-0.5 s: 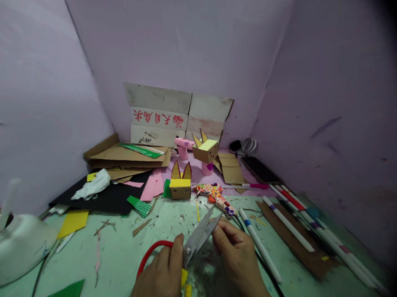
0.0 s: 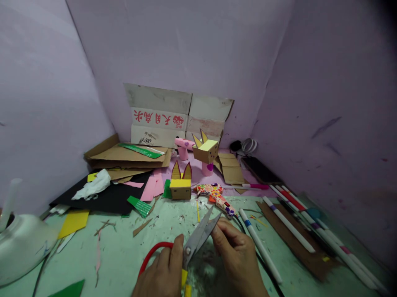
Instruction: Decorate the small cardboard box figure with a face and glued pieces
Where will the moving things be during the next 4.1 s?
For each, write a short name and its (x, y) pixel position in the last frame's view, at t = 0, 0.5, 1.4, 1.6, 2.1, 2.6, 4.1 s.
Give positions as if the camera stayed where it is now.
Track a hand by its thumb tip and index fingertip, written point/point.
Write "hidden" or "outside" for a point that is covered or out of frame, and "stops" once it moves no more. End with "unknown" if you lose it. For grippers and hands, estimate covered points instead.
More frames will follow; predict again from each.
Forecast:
scissors with red and yellow handles: hidden hidden (179, 243) (175, 242) (180, 244) (164, 240) (168, 241)
tiny paper piece: hidden (198, 227) hidden hidden hidden (181, 247) hidden
right hand: (210, 222)/(204, 238) (200, 228)/(195, 234) (184, 252)/(173, 253) (185, 250)/(174, 249) (183, 252)/(170, 248) (187, 251)/(176, 250) (188, 255)/(187, 264)

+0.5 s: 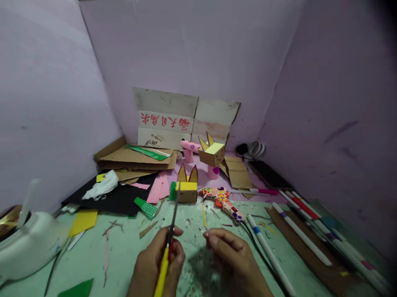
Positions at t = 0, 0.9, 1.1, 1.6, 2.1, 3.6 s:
scissors with red and yellow handles: hidden (187, 248) (183, 246) (188, 249) (172, 244) (175, 246)
tiny paper piece: (206, 233) hidden hidden hidden (188, 252) hidden
right hand: (209, 234)/(203, 240) (192, 257)/(180, 258) (192, 255)/(181, 254) (191, 258)/(177, 253) (194, 256)/(183, 255) (196, 261)/(195, 270)

